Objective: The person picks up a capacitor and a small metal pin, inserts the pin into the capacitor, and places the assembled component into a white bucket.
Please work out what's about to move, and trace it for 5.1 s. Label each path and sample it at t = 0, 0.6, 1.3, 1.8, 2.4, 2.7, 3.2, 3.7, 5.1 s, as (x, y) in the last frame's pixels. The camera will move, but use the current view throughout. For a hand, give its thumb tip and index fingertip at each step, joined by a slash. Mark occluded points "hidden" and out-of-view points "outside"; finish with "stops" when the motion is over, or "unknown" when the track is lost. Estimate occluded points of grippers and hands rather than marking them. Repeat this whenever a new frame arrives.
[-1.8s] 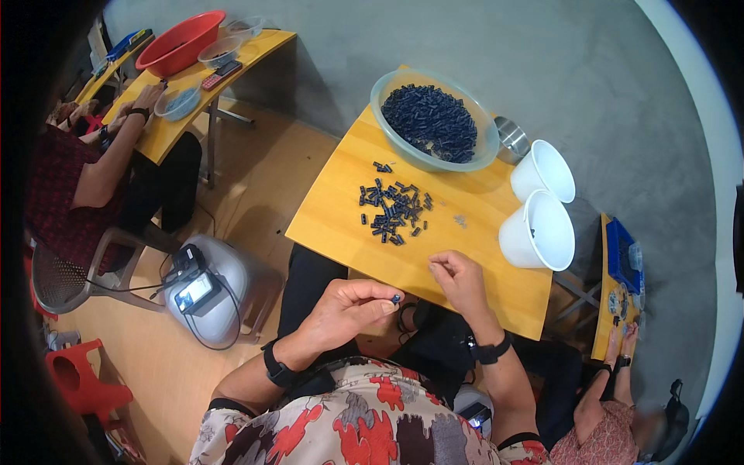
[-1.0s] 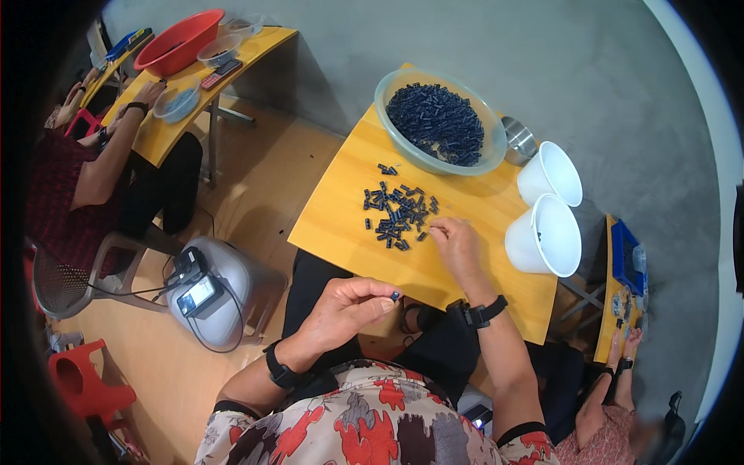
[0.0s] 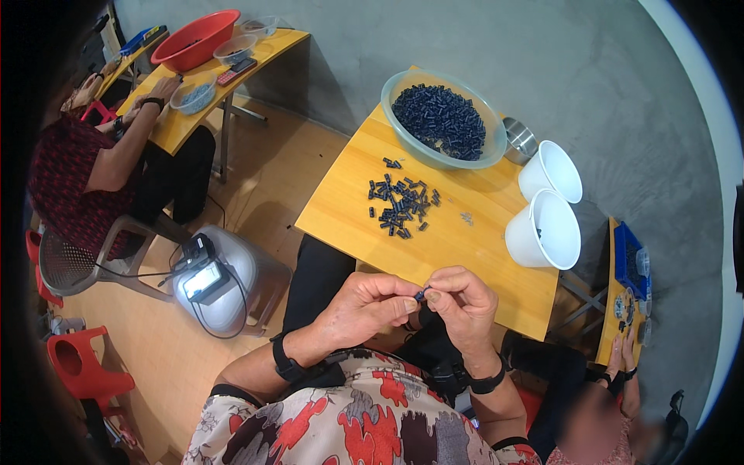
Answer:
right hand: (428, 295)/(432, 290) (430, 300)/(433, 294) (433, 294)/(440, 288) (435, 295)/(442, 289) (431, 295)/(439, 290) (428, 299)/(435, 295) (420, 303)/(432, 290) (412, 298)/(429, 286) (413, 298)/(426, 284)

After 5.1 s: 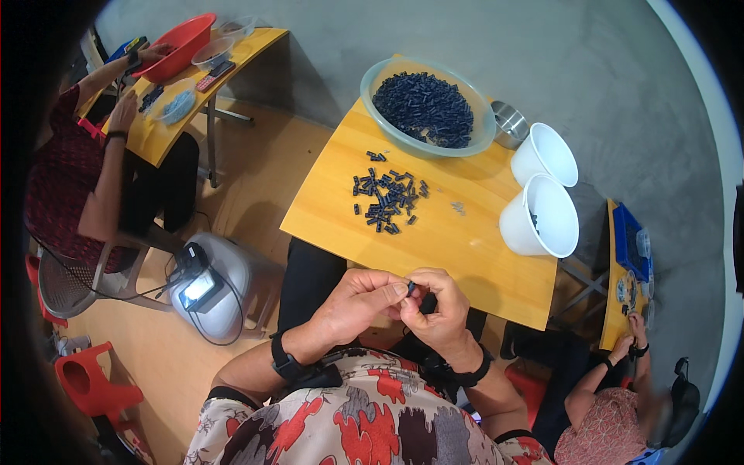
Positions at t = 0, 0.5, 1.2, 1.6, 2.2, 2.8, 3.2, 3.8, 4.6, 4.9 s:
small dark blue capacitor: (409, 289) (519, 229) hidden hidden hidden hidden hidden hidden hidden hidden
small dark blue capacitor: (412, 285) (522, 225) hidden hidden hidden hidden hidden hidden hidden hidden
small dark blue capacitor: (412, 220) (412, 220) (413, 220) (418, 223) (446, 231) (447, 246) (444, 242) (438, 250) (443, 250) (445, 265)
left hand: (400, 289)/(413, 297) (380, 282)/(394, 288) (372, 273)/(383, 279) (377, 274)/(388, 280) (347, 272)/(358, 277) (359, 300)/(370, 304) (366, 304)/(374, 307) (408, 313)/(411, 319) (401, 292)/(406, 293) (406, 283)/(412, 277)
right hand: (403, 297)/(415, 282) (514, 238)/(524, 222) (419, 229)/(416, 220) (421, 229)/(422, 226) (448, 236)/(447, 233) (449, 248)/(448, 248) (443, 246)/(445, 243) (433, 253)/(435, 250) (441, 253)/(441, 249) (442, 269)/(449, 257)

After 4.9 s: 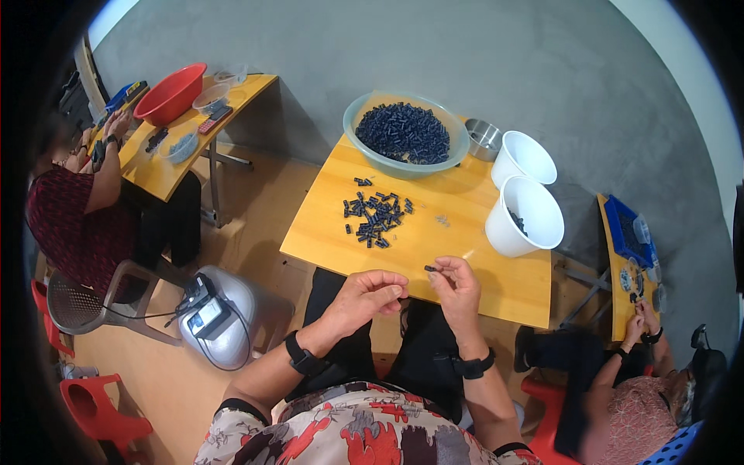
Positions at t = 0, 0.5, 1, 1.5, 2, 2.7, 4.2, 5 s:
small dark blue capacitor: (430, 269) (419, 295) (406, 310) (389, 307) (391, 311) (390, 308) (408, 296) (410, 298)
small dark blue capacitor: hidden hidden hidden hidden (409, 216) (425, 245) (405, 246) (405, 246)
left hand: (396, 290)/(403, 285) (407, 303)/(414, 292) (398, 316)/(404, 313) (383, 310)/(390, 310) (382, 314)/(389, 313) (382, 310)/(389, 310) (394, 296)/(407, 298) (402, 306)/(408, 296)
right hand: (431, 276)/(436, 264) (423, 300)/(434, 276) (410, 315)/(404, 295) (420, 264)/(420, 253) (413, 221)/(411, 216) (426, 247)/(427, 242) (415, 297)/(415, 292) (418, 301)/(420, 295)

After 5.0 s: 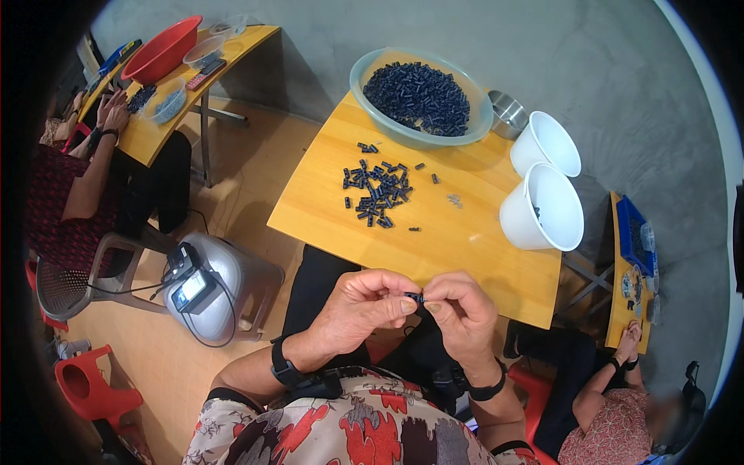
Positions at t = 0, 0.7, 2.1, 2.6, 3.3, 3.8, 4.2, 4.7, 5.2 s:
small dark blue capacitor: (416, 299) (412, 295) (411, 296) (410, 297) (401, 294) (396, 286) (402, 290) (406, 299) (406, 304)
small dark blue capacitor: (414, 229) (414, 229) (414, 229) (414, 229) (414, 229) (412, 231) (410, 286) (418, 296) (408, 306)
left hand: (406, 306)/(414, 295) (411, 308)/(418, 290) (406, 306)/(412, 292) (405, 304)/(409, 291) (394, 303)/(400, 293) (388, 295)/(394, 285) (394, 300)/(401, 288) (400, 311)/(404, 300) (401, 312)/(407, 301)
right hand: (426, 303)/(429, 297) (419, 306)/(424, 301) (418, 303)/(423, 297) (419, 303)/(423, 297) (408, 295)/(409, 282) (416, 239)/(418, 230) (420, 291)/(421, 284) (428, 300)/(429, 293) (421, 302)/(418, 299)

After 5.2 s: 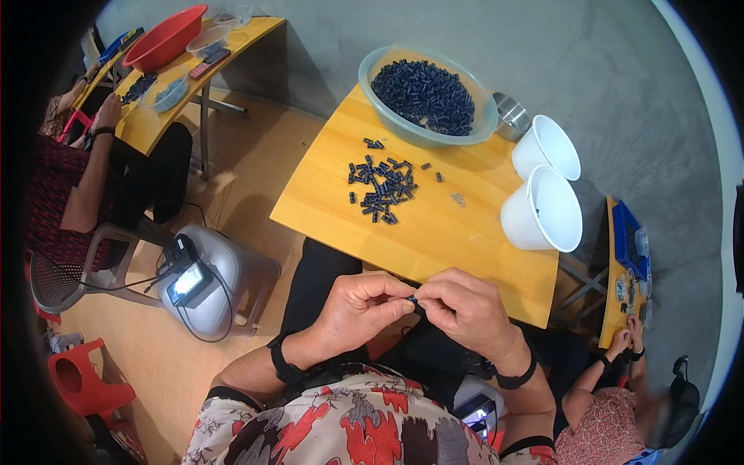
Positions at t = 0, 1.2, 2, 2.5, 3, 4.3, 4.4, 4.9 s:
small dark blue capacitor: (413, 300) (418, 300) (420, 303) (417, 304) (421, 309) (426, 313) stops
small dark blue capacitor: (417, 302) (420, 298) (422, 301) (419, 302) (425, 303) (431, 307) stops
left hand: (407, 308)/(413, 297) (412, 309)/(417, 300) (411, 314)/(422, 305) (409, 312)/(417, 303) (408, 308)/(422, 311) (417, 323)/(425, 317) (418, 325)/(424, 319) (418, 324)/(425, 327)
right hand: (427, 299)/(425, 296) (406, 307)/(426, 291) (406, 319)/(423, 291) (411, 307)/(422, 289) (415, 311)/(429, 291) (434, 311)/(428, 303) stops

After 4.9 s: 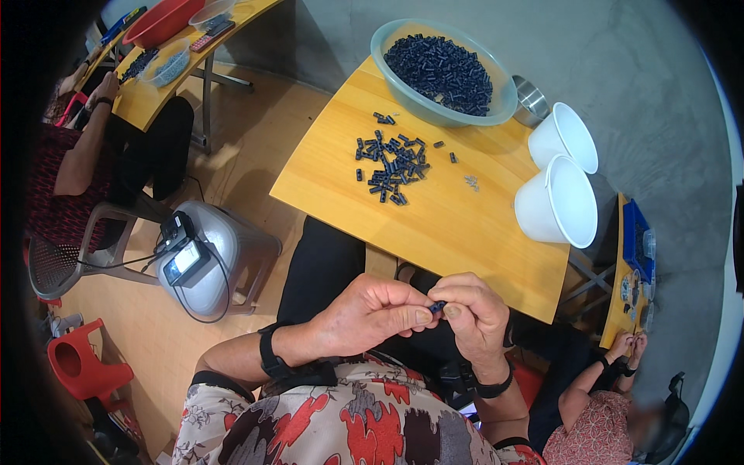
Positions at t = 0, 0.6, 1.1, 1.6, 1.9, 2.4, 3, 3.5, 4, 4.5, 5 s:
small dark blue capacitor: (435, 308) (432, 296) (433, 303) (432, 301) (434, 294) (433, 295) (432, 290) (432, 291) (433, 299) (434, 295) (431, 292)
small dark blue capacitor: (442, 305) (436, 293) (435, 300) (435, 300) (436, 291) (437, 291) (438, 284) (436, 289) (435, 297) (440, 291) (441, 285)
left hand: (426, 318)/(433, 320) (421, 300)/(433, 306) (422, 312)/(436, 317) (424, 308)/(435, 317) (426, 300)/(437, 309) (426, 301)/(436, 310) (421, 299)/(435, 302) (421, 295)/(436, 303) (424, 300)/(438, 308) (423, 297)/(436, 305) (416, 303)/(427, 294)
right hand: (445, 306)/(435, 296) (413, 307)/(434, 275) (414, 305)/(434, 282) (413, 308)/(434, 285) (421, 297)/(435, 279) (436, 295)/(432, 284) (421, 310)/(438, 269) (421, 293)/(433, 274) (417, 302)/(433, 282) (435, 300)/(431, 280) (441, 290)/(436, 282)

